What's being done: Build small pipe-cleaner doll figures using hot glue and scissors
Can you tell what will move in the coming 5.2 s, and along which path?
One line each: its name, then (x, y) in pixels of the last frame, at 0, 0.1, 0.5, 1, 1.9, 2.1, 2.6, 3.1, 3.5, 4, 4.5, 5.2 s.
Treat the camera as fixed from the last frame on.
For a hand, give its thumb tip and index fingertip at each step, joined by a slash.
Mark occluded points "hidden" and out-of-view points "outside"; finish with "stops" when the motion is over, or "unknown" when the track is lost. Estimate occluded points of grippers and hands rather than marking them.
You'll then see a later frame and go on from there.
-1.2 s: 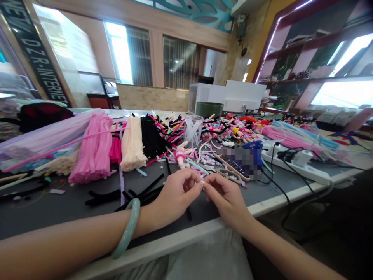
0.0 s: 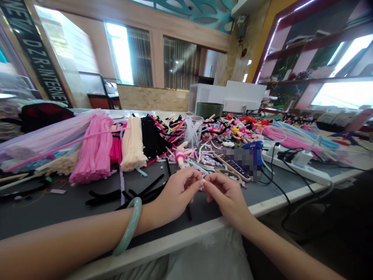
left hand: (204, 181)/(202, 186) (204, 181)/(202, 186) (201, 182)/(200, 188) (198, 183)/(199, 190) (208, 190)/(211, 179) (207, 187)/(211, 179) (205, 185)/(204, 186) (206, 181)/(203, 189) (206, 181)/(205, 183) (205, 178)/(204, 178) (205, 180)/(205, 179) (205, 181)/(205, 181)
right hand: (204, 181)/(204, 187) (204, 181)/(204, 186) (203, 182)/(202, 185) (202, 185)/(200, 185) (205, 184)/(201, 188) (206, 183)/(202, 186) (206, 182)/(199, 188) (203, 182)/(200, 195) (204, 181)/(198, 189) (206, 182)/(200, 184) (213, 184)/(210, 184) (215, 189)/(207, 187)

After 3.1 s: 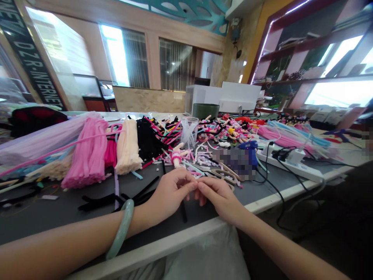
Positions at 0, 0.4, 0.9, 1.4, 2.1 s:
left hand: (200, 183)/(197, 190) (200, 182)/(199, 185) stops
right hand: (197, 183)/(194, 197) (198, 183)/(192, 191) (200, 184)/(195, 185) (208, 185)/(204, 185) (209, 190)/(202, 188)

